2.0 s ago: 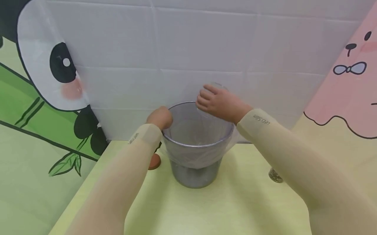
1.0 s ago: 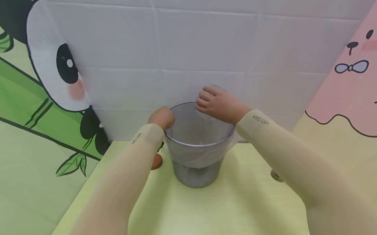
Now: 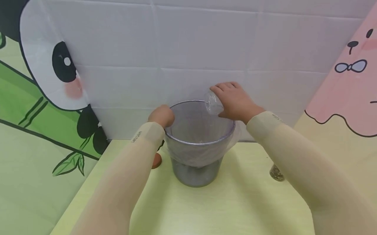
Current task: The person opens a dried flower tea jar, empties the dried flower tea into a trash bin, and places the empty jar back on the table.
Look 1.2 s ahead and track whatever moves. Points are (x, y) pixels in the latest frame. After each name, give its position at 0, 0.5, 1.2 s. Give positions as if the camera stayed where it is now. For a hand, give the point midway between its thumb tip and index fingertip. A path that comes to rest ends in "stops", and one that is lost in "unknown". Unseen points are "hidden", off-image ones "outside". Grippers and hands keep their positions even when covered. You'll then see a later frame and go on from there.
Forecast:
empty clear jar: (219, 102) (234, 101) (248, 108)
right hand: (210, 103) (229, 101) (240, 103)

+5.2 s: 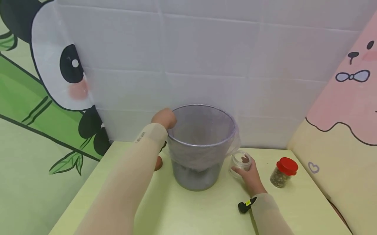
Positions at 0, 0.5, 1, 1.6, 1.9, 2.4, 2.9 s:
right hand: (234, 159) (236, 161) (242, 159) (246, 153) (253, 150) (272, 149) (285, 153)

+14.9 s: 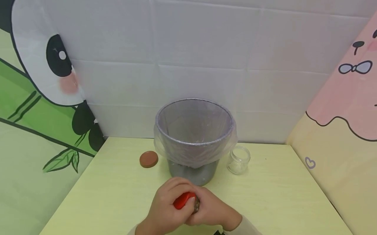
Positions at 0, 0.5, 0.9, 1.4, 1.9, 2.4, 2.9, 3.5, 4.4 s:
clear jar of dried flower tea: (194, 205) (196, 204) (199, 213) (194, 207) (189, 200) (189, 197) stops
red jar lid: (184, 200) (186, 198) (188, 210) (184, 201) (174, 192) (170, 187) (168, 187) (164, 186) (150, 184)
left hand: (188, 193) (190, 194) (195, 207) (190, 197) (179, 188) (175, 181) (173, 182) (169, 182) (155, 182)
right hand: (175, 205) (176, 206) (181, 216) (174, 208) (171, 202) (175, 198) stops

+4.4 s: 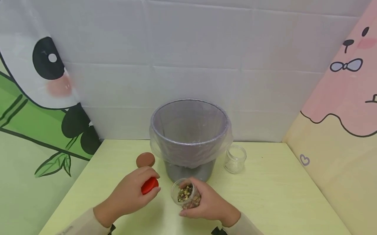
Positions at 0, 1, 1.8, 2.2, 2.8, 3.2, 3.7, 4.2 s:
clear jar of dried flower tea: (187, 195) (188, 192) (212, 175) (226, 168) stops
red jar lid: (149, 185) (118, 160) (115, 160) (115, 160) (117, 163) (118, 165) hidden hidden
left hand: (154, 183) (122, 160) (117, 157) (117, 159) (118, 163) (119, 166) (120, 166) (121, 160)
right hand: (175, 198) (177, 196) (199, 169) (214, 160) (218, 156) stops

